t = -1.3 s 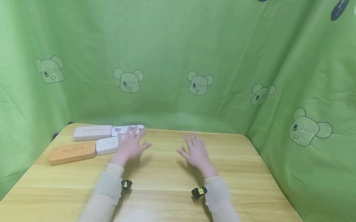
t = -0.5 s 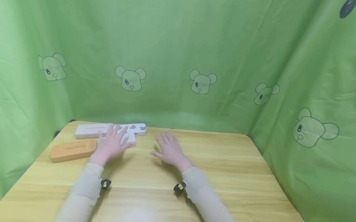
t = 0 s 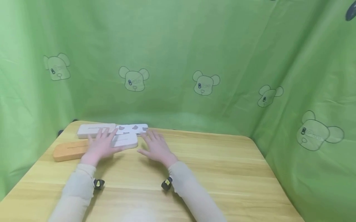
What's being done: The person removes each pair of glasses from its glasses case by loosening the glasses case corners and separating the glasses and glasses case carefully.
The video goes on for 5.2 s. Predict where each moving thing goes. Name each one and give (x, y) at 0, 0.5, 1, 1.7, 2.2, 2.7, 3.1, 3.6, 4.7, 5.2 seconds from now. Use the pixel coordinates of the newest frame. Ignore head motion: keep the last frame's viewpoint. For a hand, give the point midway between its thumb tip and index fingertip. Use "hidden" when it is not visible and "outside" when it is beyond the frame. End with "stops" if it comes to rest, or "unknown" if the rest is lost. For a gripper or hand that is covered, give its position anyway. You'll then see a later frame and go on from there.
plain white glasses case: (121, 141) (121, 141) (118, 142) (120, 145) (120, 145) (123, 145) (127, 142) (132, 139) (157, 140) (172, 143)
left hand: (130, 137) (122, 140) (120, 141) (122, 146) (123, 146) (126, 144) (129, 141) (135, 138) (159, 137) (172, 141)
right hand: (149, 140) (140, 140) (137, 140) (139, 142) (140, 142) (143, 143) (147, 140) (153, 137) (176, 138) (190, 143)

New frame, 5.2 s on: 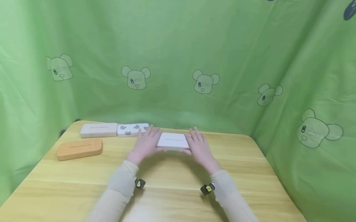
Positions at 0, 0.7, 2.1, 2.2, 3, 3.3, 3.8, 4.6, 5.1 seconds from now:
plain white glasses case: (173, 141) (192, 146) (225, 158) (228, 159) (234, 167) stops
left hand: (173, 139) (191, 143) (222, 156) (225, 157) (231, 165) stops
right hand: (191, 141) (209, 146) (240, 158) (243, 159) (249, 167) (249, 168) (249, 167) (245, 166) (245, 166)

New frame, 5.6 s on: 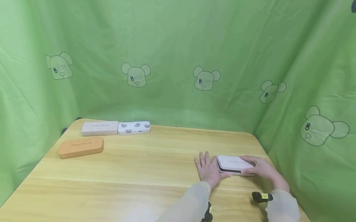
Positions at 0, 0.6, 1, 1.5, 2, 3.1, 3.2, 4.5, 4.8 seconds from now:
right hand: (248, 162) (250, 159) (251, 158) (250, 152) (251, 150) (250, 156) (249, 157) (243, 163) (243, 163)

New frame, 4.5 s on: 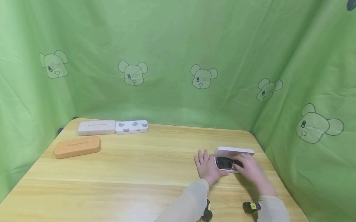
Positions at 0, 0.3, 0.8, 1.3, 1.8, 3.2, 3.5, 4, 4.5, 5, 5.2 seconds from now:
black sunglasses: (233, 163) (233, 162) (233, 162) (234, 163) (234, 163) (242, 167) (244, 171) (244, 176) (244, 180) stops
right hand: (241, 160) (241, 160) (241, 161) (242, 162) (243, 161) (252, 165) (253, 170) (253, 175) (252, 179) stops

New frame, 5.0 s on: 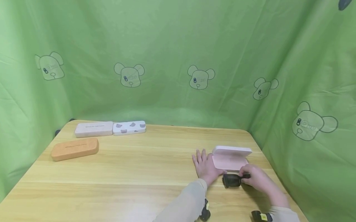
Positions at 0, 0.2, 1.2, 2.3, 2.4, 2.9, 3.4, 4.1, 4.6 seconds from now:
right hand: (249, 178) (249, 179) (250, 163) (246, 144) (246, 143) (243, 143) (243, 145) (244, 148) (244, 150)

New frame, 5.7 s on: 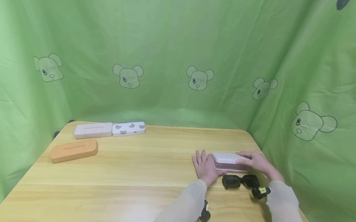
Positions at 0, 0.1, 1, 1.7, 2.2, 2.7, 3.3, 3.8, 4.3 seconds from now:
left hand: (227, 164) (227, 164) (227, 163) (227, 163) (227, 163) (225, 164) (218, 164) (207, 159) (192, 152)
right hand: (244, 156) (244, 156) (244, 159) (243, 161) (243, 161) (243, 161) (240, 152) (236, 149) (226, 146)

